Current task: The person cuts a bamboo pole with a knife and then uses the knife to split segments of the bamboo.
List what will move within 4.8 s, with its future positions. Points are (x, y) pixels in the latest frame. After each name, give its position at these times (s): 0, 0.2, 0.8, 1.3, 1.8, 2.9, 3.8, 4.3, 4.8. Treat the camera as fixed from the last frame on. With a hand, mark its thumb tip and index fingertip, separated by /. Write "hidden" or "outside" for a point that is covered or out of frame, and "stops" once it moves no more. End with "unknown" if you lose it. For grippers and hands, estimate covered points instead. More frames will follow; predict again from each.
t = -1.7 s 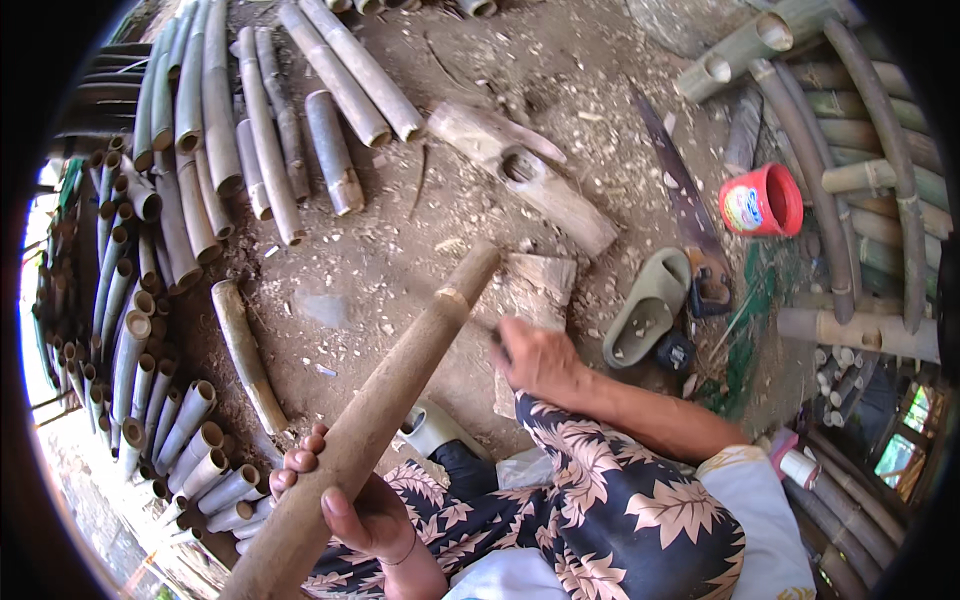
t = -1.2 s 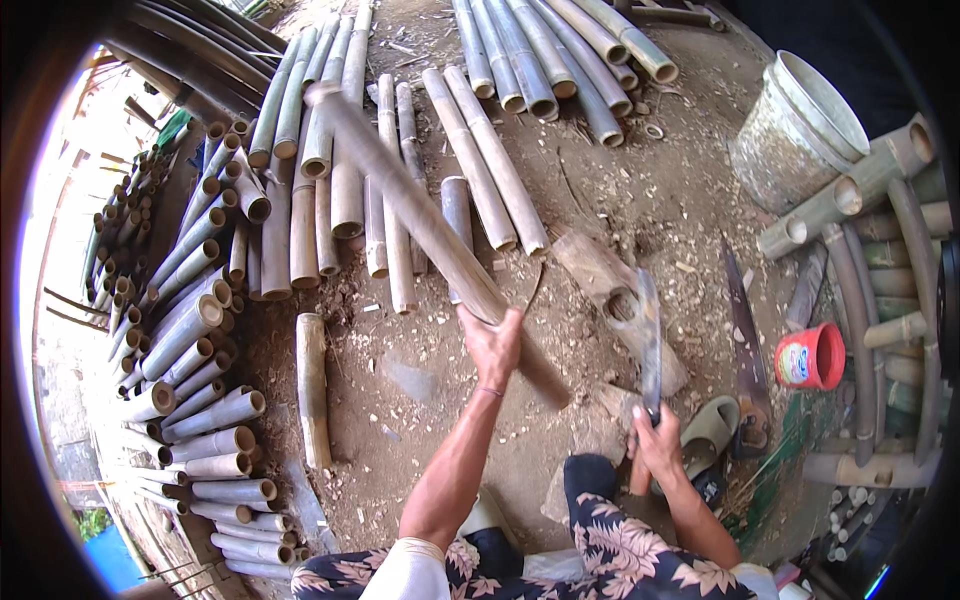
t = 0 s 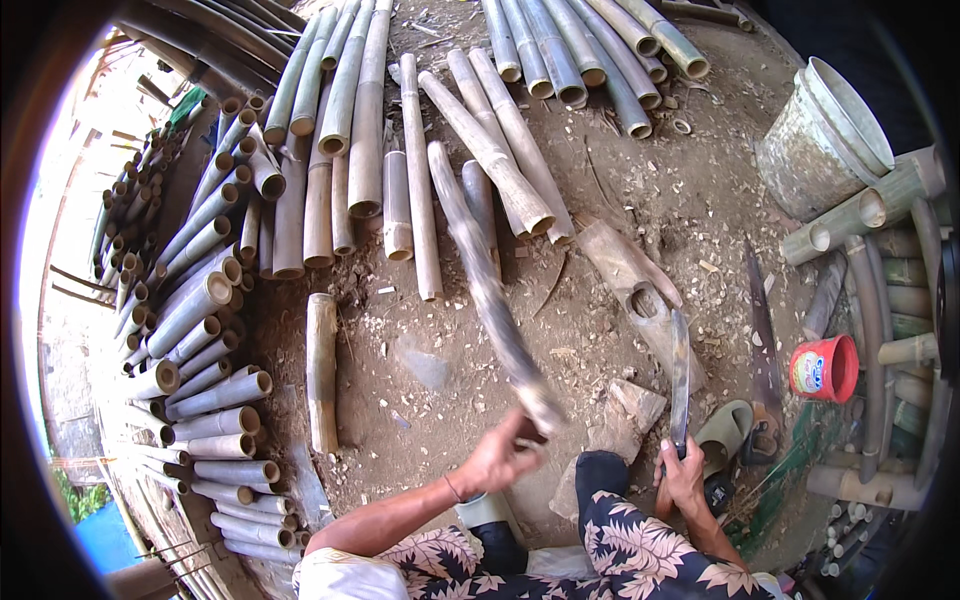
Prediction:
machete: (679, 381) (699, 389) (676, 422) (625, 440) (621, 392) (629, 380) (609, 404) (637, 384) (625, 387)
dark crooked bamboo pole: (487, 292) (514, 301) (464, 330) (429, 408) (433, 423) (441, 441) (444, 434) (447, 434) (436, 418)
left hand: (539, 441)/(535, 398) (512, 358)/(499, 346) (408, 275)/(427, 271) (319, 383)/(337, 352) (323, 360)/(321, 349) (318, 416)/(305, 363) (302, 381)/(296, 355) (298, 431)/(280, 379) (304, 373)/(303, 366)
right hand: (666, 443)/(666, 447) (675, 446)/(675, 451) (670, 471)/(686, 449) (632, 475)/(644, 461) (633, 476)/(647, 456) (636, 469)/(649, 451) (628, 470)/(642, 457) (632, 466)/(647, 449) (633, 465)/(648, 447)

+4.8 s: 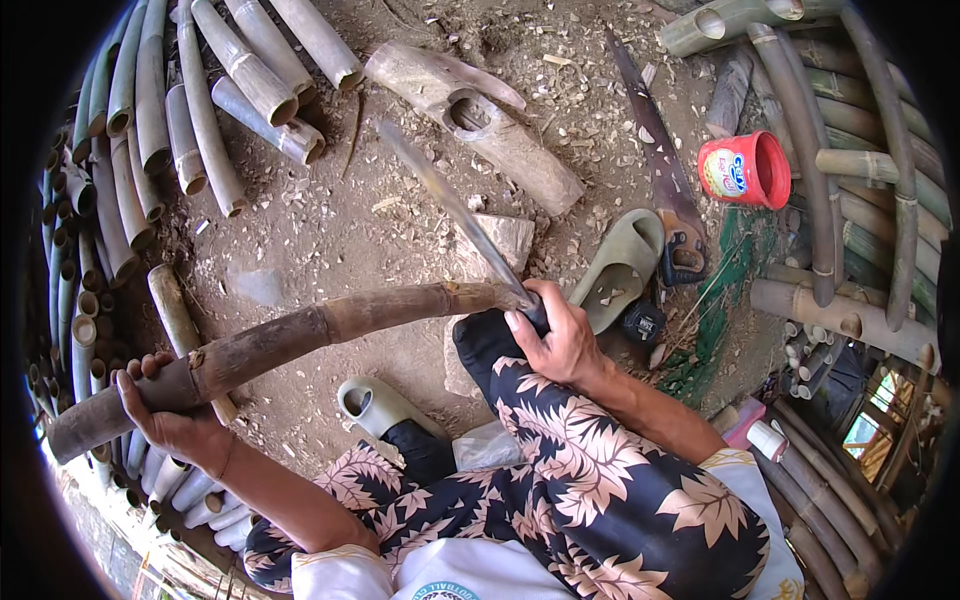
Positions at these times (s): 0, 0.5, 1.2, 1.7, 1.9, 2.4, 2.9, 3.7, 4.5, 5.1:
machete: (466, 222) (486, 241) (480, 263) (485, 259) (490, 267) (491, 243) (478, 220) (497, 275) (473, 243) (494, 278)
dark crooked bamboo pole: (278, 340) (280, 342) (280, 350) (304, 295) (295, 235) (239, 321) (265, 321) (266, 351) (275, 353) (277, 358)
left hand: (121, 376)/(125, 366) (131, 411)/(120, 372) (136, 381)/(131, 354) (312, 315)/(294, 277) (275, 273)/(252, 234) (153, 310)/(156, 290) (159, 311)/(159, 307) (162, 378)/(147, 347) (141, 394)/(142, 372) (152, 421)/(138, 382)
right hand: (510, 319)/(525, 292) (512, 319)/(526, 292) (518, 321)/(537, 309) (526, 319)/(541, 306) (523, 321)/(537, 305) (528, 320)/(541, 300) (519, 323)/(534, 293) stops

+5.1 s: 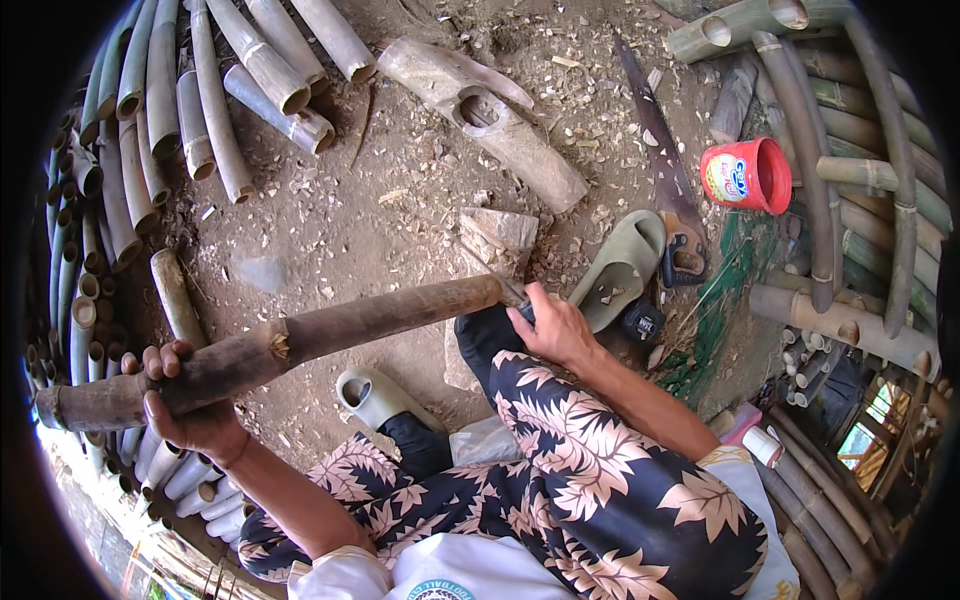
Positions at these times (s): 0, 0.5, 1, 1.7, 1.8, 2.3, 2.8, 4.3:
machete: (492, 273) (483, 259) (467, 240) (495, 273) (470, 247) (477, 250) (477, 239) (527, 260)
dark crooked bamboo pole: (278, 346) (276, 344) (277, 344) (283, 352) (284, 355) (283, 349) (287, 360) (240, 402)
left hand: (150, 405)/(138, 367) (147, 403)/(135, 345) (128, 376)/(121, 358) (134, 415)/(114, 371) (138, 424)/(114, 378) (109, 399)/(112, 360) (112, 405)/(109, 385) (136, 521)/(113, 464)
right hand: (512, 313)/(528, 295) (518, 309)/(536, 297) (512, 313)/(528, 297) (513, 311)/(531, 293) (515, 311)/(530, 295) (513, 313)/(531, 299) (516, 307)/(529, 293) (546, 316)/(562, 294)

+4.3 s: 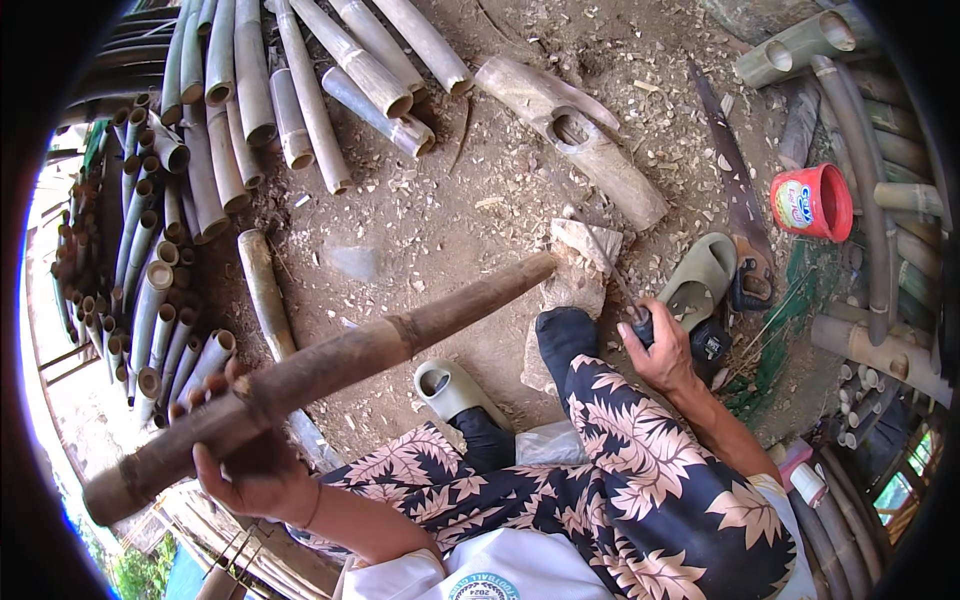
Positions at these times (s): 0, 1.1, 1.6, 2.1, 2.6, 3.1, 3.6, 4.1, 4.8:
machete: (612, 270) (420, 317) (449, 251) (436, 269) (418, 284) (402, 340) (419, 387) (398, 323) (406, 358)
dark crooked bamboo pole: (330, 364) (462, 395) (447, 392) (427, 387) (423, 380) (423, 382) (425, 373) stops
left hand: (190, 456)/(179, 400) (441, 539)/(449, 478) (427, 527)/(463, 495) (408, 509)/(464, 482) (398, 493)/(450, 486) (401, 492)/(456, 487) (398, 475)/(471, 482) (405, 481)/(471, 484) (426, 474)/(469, 476)
right hand: (625, 324)/(641, 305) (504, 355)/(514, 339) (517, 301)/(534, 298) (500, 312)/(514, 307) (489, 312)/(499, 307) (474, 330)/(492, 320) (475, 353)/(489, 342) (476, 331)/(494, 324) (472, 332)/(483, 321)

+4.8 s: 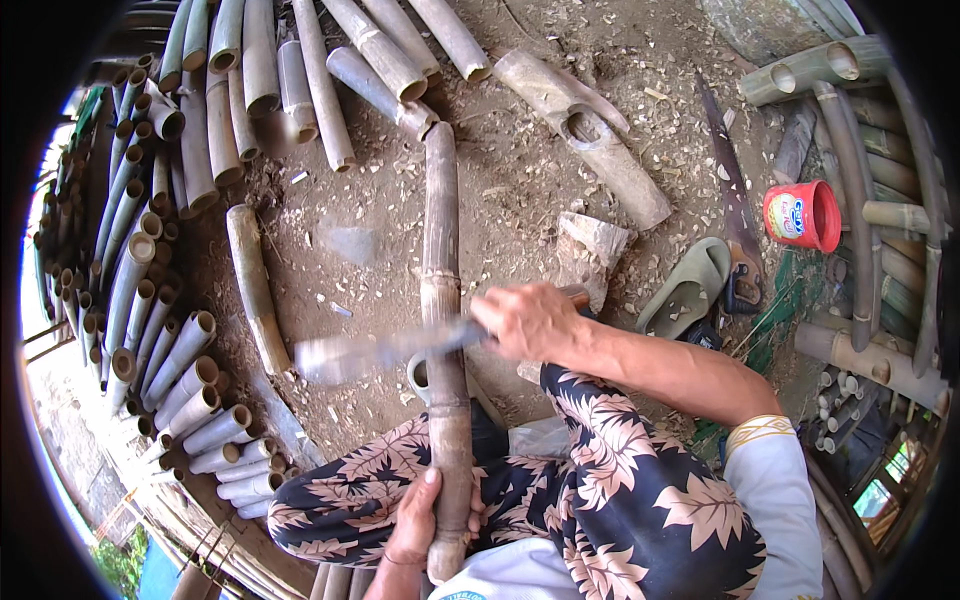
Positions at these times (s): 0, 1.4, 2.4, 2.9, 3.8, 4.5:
machete: (408, 346) (402, 376) (658, 221) (653, 226) (646, 221) (725, 274)
dark crooked bamboo pole: (446, 357) (435, 358) (326, 38) outside stops
short blue-grey bamboo segment: (381, 93) (381, 93) (381, 93) (353, 92) (290, 33) (290, 33)
short yellowish bamboo segment: (255, 291) (255, 291) (255, 291) (255, 291) (255, 291) (287, 305)
left hand: (430, 469)/(471, 471) (430, 504)/(470, 476) (342, 79)/(294, 81) (389, 123)/(396, 131) (332, 118)/(343, 116) (310, 345)/(317, 344)
right hand: (478, 323)/(490, 311) (465, 342)/(482, 329) (644, 288)/(645, 298) (647, 294)/(649, 302) (642, 279)/(646, 287) (688, 328)/(712, 321)

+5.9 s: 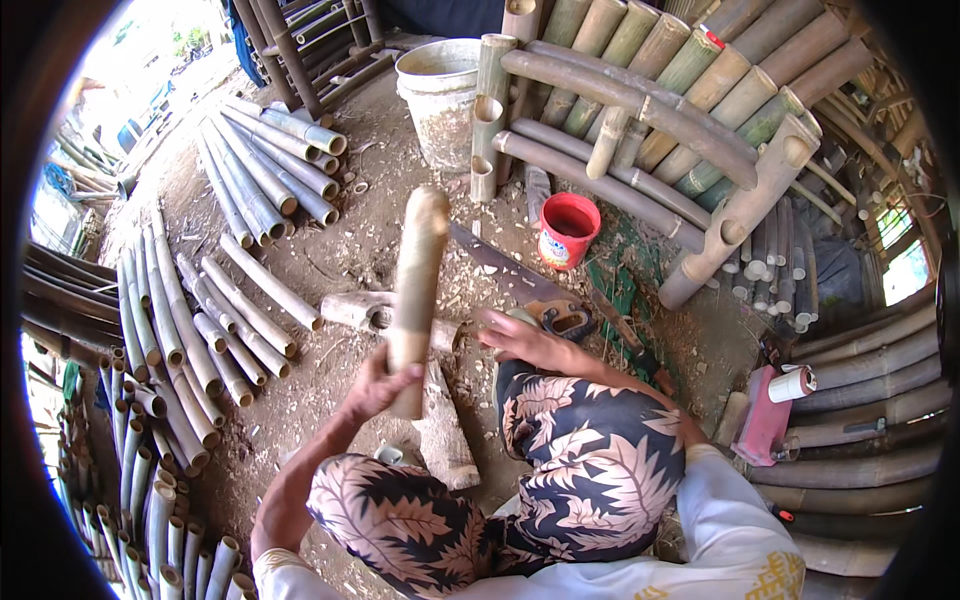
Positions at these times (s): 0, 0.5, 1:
short yellowish bamboo segment: (415, 300) (585, 318) (613, 341)
rough wooden chopping block: (444, 427) (446, 423) (418, 393)
left hand: (422, 369)/(415, 353) (453, 424)/(413, 418) (424, 397)/(404, 390)
right hand: (483, 336)/(476, 324) (596, 370)/(619, 333) (537, 343)/(549, 301)

